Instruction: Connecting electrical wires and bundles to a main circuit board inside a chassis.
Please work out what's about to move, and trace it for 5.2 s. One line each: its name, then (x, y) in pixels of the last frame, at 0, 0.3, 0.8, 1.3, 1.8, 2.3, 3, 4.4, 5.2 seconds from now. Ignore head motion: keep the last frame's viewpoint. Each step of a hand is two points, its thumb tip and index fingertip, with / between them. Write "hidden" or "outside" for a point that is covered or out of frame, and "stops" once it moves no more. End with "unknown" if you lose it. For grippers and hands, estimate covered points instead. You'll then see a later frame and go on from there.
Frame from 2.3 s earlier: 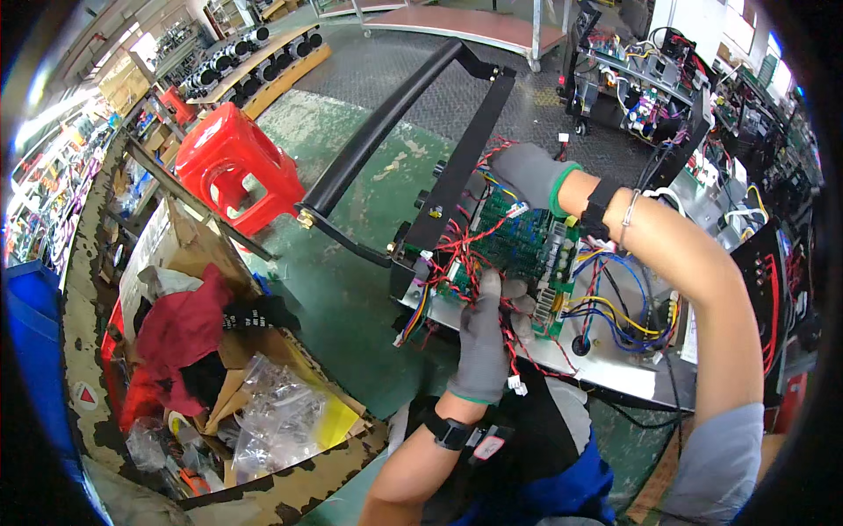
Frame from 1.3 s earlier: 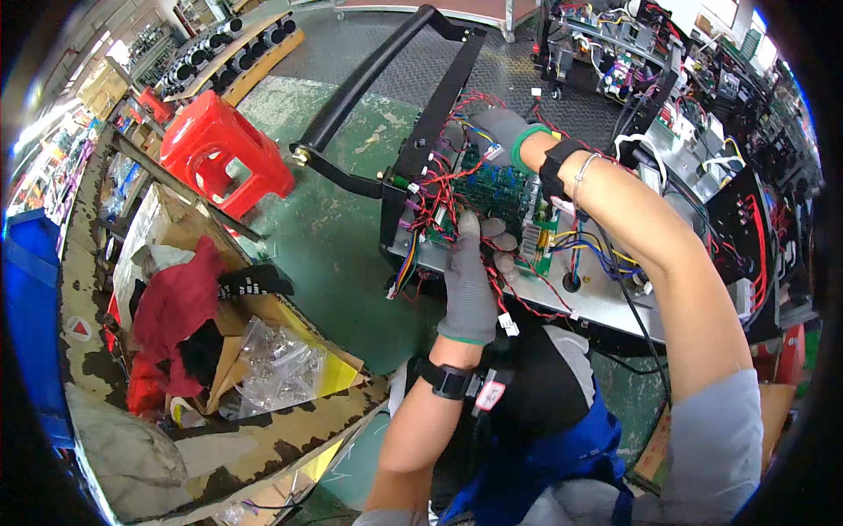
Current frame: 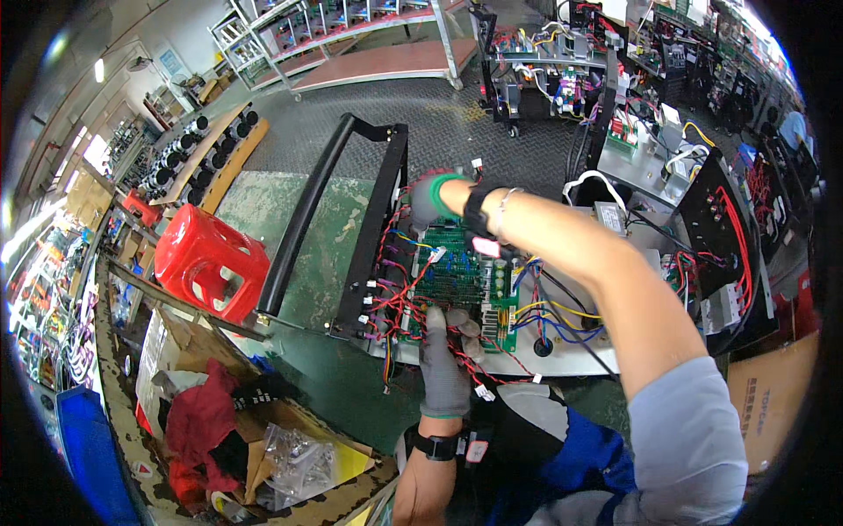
short red-black lead with white plug: (477, 172) (477, 172) (452, 176) (433, 187) (426, 195) (446, 196) stops
left hand: (431, 311)/(458, 319) (438, 307)/(470, 311) (436, 309)/(467, 315) (433, 309)/(462, 315) (441, 309)/(472, 315) (442, 309)/(477, 317) (443, 306)/(480, 318) (444, 308)/(479, 322) (432, 313)/(464, 320)
right hand: (421, 229)/(423, 211) (504, 145)/(497, 138) (446, 160)/(447, 157) (447, 177)/(446, 171) (438, 189)/(435, 182) (443, 203)/(439, 189) (442, 191)/(441, 195) (433, 216)/(437, 209) (433, 174)/(445, 168)

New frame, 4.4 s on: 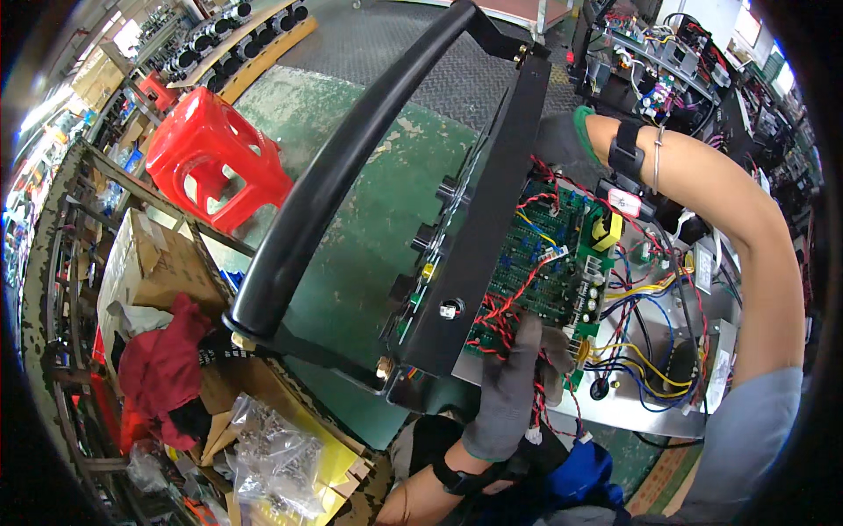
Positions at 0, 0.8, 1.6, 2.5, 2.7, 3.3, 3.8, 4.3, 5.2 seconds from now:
bundle of red-black twisted wires with white plugs: (539, 375) (518, 377) (517, 376) (519, 380) (520, 382) (516, 394) (513, 391) (508, 391) (506, 395)
long red-black twisted wire: (580, 188) (580, 188) (580, 188) (580, 188) (580, 188) (552, 157) (534, 139) (542, 133) (496, 123)
left hand: (530, 321)/(561, 350) (511, 322)/(537, 336) (509, 318)/(532, 334) (510, 323)/(536, 342) (509, 327)/(538, 340) (500, 338)/(528, 356) (491, 340)/(523, 356) (481, 341)/(519, 357) (478, 342)/(516, 359)
right hand: (519, 177)/(521, 169) (544, 128)/(553, 126) (511, 157)/(509, 144) (531, 200)/(541, 196) (553, 219)/(545, 201) (477, 192)/(468, 181) (483, 201)/(473, 191) (486, 199)/(472, 191) (481, 189)/(469, 177)

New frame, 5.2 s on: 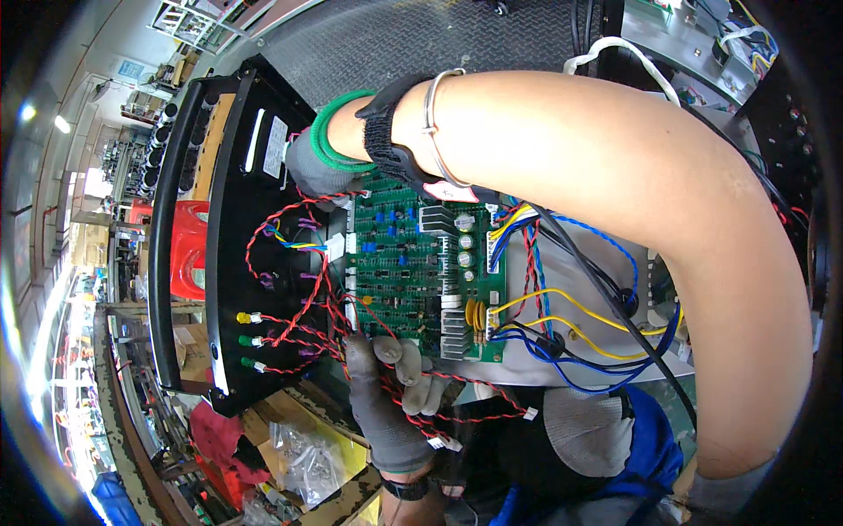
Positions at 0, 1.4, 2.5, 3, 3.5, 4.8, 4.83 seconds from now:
bundle of red-black twisted wires with white plugs: (394, 392) (391, 389) (409, 382) (407, 388) (409, 374) (408, 394) (407, 394)
long red-black twisted wire: (295, 135) (314, 128) (347, 118) (460, 91) (460, 91) (335, 143) (337, 143)
left hand: (349, 347)/(386, 355) (350, 348)/(387, 359) (363, 334)/(414, 335) (358, 341)/(395, 345) (357, 335)/(402, 329) (363, 343)/(411, 343) (361, 344)/(412, 343)
right hand: (346, 185)/(336, 178) (335, 200)/(333, 207) (359, 189)/(361, 182) (434, 61)/(453, 46) (389, 103)/(391, 68) (356, 174)/(339, 151) (357, 173)/(340, 152)

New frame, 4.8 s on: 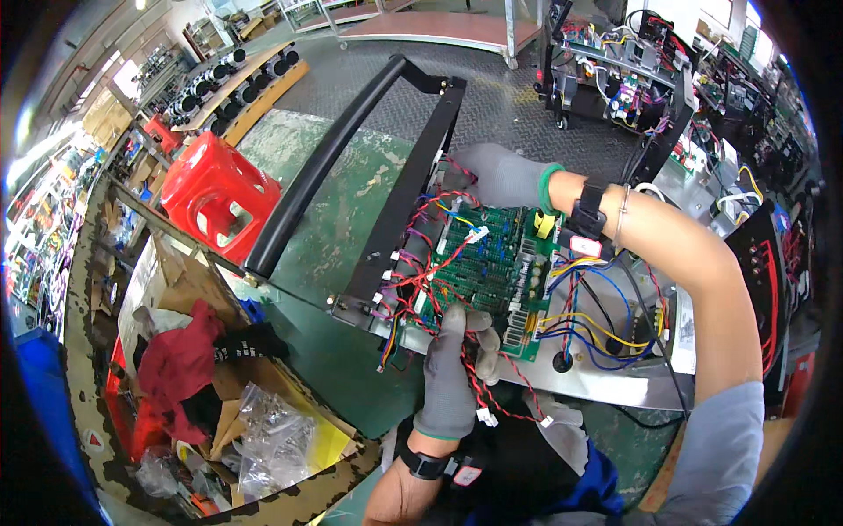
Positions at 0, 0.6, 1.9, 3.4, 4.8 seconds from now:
bundle of red-black twisted wires with white plugs: (470, 364) (466, 362) (481, 359) (489, 360) (466, 364)
long red-black twisted wire: (464, 168) (410, 173) (421, 166) (530, 169) (569, 183)
left hand: (452, 312)/(484, 325) (442, 319)/(475, 330) (460, 307)/(497, 320) (470, 309)/(502, 323) (451, 309)/(477, 325)
right hand: (465, 197)/(456, 176) (435, 213)/(424, 207) (440, 211)/(427, 197) (442, 221)/(440, 208) (652, 255)/(629, 224)

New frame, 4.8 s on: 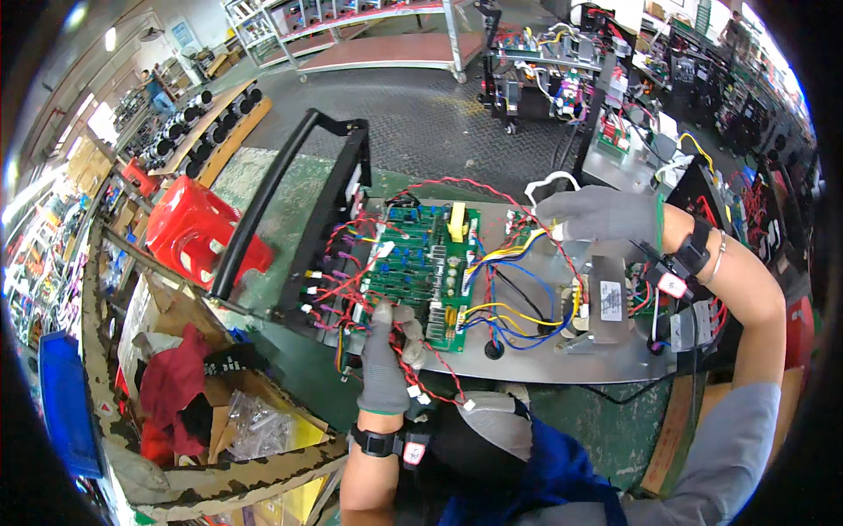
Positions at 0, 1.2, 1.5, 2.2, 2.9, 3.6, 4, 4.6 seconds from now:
bundle of red-black twisted wires with white plugs: (399, 352) (389, 370) (395, 368) (390, 371) (394, 365) (406, 354) (406, 356) (398, 357)
long red-black twisted wire: (481, 185) (457, 180) stops
looped red-black twisted wire with small plug: (350, 224) (350, 224) (350, 224) (354, 214) (352, 226) (355, 238) (350, 241) (352, 221)
left hand: (379, 307)/(406, 319) (371, 331)/(390, 321) (380, 325)/(400, 317) (377, 330)/(401, 323) (383, 324)/(408, 320) (392, 306)/(406, 315) (392, 309)/(409, 316) (383, 314)/(405, 315)
right hand: (563, 236)/(543, 212) (485, 235)/(473, 224) (408, 237)/(406, 222) (386, 222)/(383, 214) (384, 253)/(376, 246) (397, 296)/(407, 292) (406, 305)/(422, 296) (376, 232)/(370, 221)

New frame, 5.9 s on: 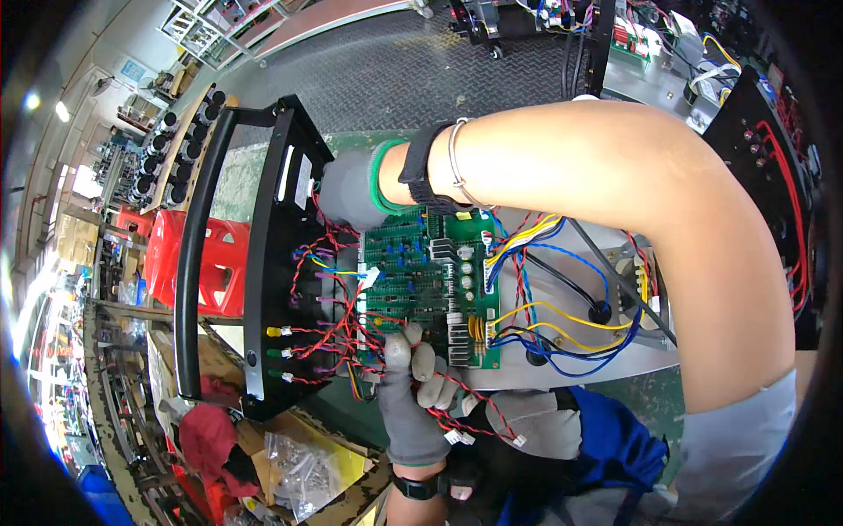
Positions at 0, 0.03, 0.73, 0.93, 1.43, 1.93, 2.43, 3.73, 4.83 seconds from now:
bundle of red-black twisted wires with white plugs: (419, 389) (419, 388) (424, 394) (425, 392) (424, 394) (406, 409) (378, 410) (410, 393) (368, 406)
left hand: (385, 346)/(414, 338) (386, 345)/(415, 336) (390, 344)/(422, 338) (391, 343)/(420, 333) (394, 347)/(424, 341) (386, 378)/(392, 356) (342, 380)/(367, 369) (386, 357)/(387, 343) (333, 384)/(356, 366)
right hand: (364, 220)/(354, 213) (364, 219)/(355, 213) (360, 228)/(346, 217) (353, 232)/(344, 223) (354, 232)/(348, 223) (406, 238)/(406, 221) (365, 280)/(373, 269) (426, 404)/(428, 394) (374, 385)/(375, 380)

